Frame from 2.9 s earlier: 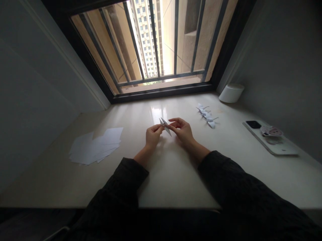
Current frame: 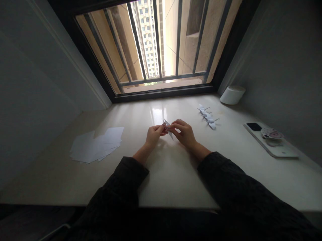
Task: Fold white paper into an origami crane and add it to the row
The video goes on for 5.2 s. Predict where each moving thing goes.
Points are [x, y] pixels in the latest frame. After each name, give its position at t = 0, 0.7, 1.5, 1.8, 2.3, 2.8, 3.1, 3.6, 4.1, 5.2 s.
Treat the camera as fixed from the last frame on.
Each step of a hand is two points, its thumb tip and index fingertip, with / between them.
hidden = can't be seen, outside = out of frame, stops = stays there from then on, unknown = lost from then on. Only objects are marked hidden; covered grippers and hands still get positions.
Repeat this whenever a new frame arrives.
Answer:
right hand: [168, 129]/[166, 129] [168, 129]/[169, 130] [170, 125]/[169, 125] [170, 124]/[170, 122] [168, 126]/[168, 124] [166, 130]/[167, 129] [169, 126]/[169, 125] [169, 130]/[164, 126] [168, 130]/[167, 131] [169, 127]/[170, 125]

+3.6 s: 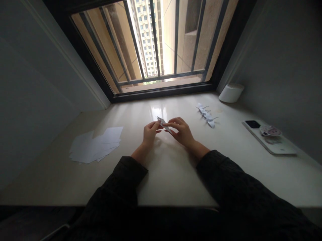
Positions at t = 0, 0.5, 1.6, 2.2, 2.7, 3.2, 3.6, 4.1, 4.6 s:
left hand: [160, 120]/[162, 124] [165, 123]/[166, 127] [164, 123]/[166, 124] [164, 123]/[165, 124] [163, 122]/[163, 121] [162, 121]/[163, 121] [165, 122]/[165, 123] [167, 125]/[166, 123] [167, 125]/[165, 121]
right hand: [167, 129]/[162, 125] [167, 129]/[165, 130] [167, 126]/[169, 124] [167, 125]/[167, 123] [167, 128]/[168, 121] [168, 125]/[167, 122] [171, 123]/[168, 122] [170, 123]/[168, 124] [168, 125]/[167, 124]

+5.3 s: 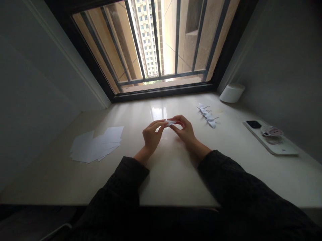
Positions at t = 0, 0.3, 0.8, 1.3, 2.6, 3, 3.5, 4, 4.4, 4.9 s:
left hand: [167, 126]/[168, 123] [166, 126]/[167, 122] [166, 126]/[166, 123] [166, 126]/[166, 124] [165, 123]/[162, 118] [170, 126]/[168, 125] [173, 131]/[170, 133] [173, 130]/[171, 133] [172, 128]/[170, 132] [168, 125]/[168, 128]
right hand: [169, 126]/[171, 120] [169, 125]/[170, 124] [169, 125]/[172, 125] [169, 125]/[169, 124] [169, 124]/[169, 123] [171, 122]/[173, 118] [170, 126]/[169, 119] [171, 121]/[170, 122] [173, 120]/[171, 121] [170, 121]/[171, 123]

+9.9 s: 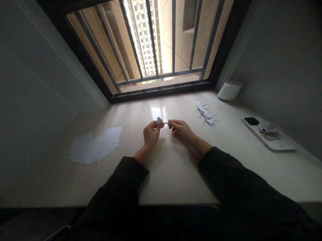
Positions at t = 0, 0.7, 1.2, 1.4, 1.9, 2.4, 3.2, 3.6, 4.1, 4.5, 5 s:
right hand: [169, 120]/[168, 128] [169, 121]/[169, 121] [169, 121]/[170, 122] [169, 121]/[169, 121] [171, 118]/[171, 120] [169, 120]/[168, 120] [169, 121]/[169, 122] [169, 122]/[170, 123] [169, 124]/[171, 125] [171, 120]/[171, 121] [170, 121]/[170, 124]

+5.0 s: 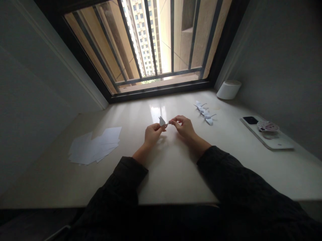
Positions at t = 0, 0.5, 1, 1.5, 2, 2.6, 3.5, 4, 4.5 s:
left hand: [167, 125]/[166, 128] [168, 127]/[166, 129] [162, 122]/[162, 122] [161, 122]/[162, 122] [158, 121]/[159, 122] [162, 123]/[163, 122] [160, 123]/[161, 122] stops
right hand: [169, 121]/[170, 124] [166, 124]/[166, 124] [165, 125]/[166, 127] [163, 131]/[164, 129] [165, 126]/[165, 127] [165, 127]/[165, 126] [165, 124]/[165, 125] [165, 125]/[165, 126] [164, 126]/[165, 128]

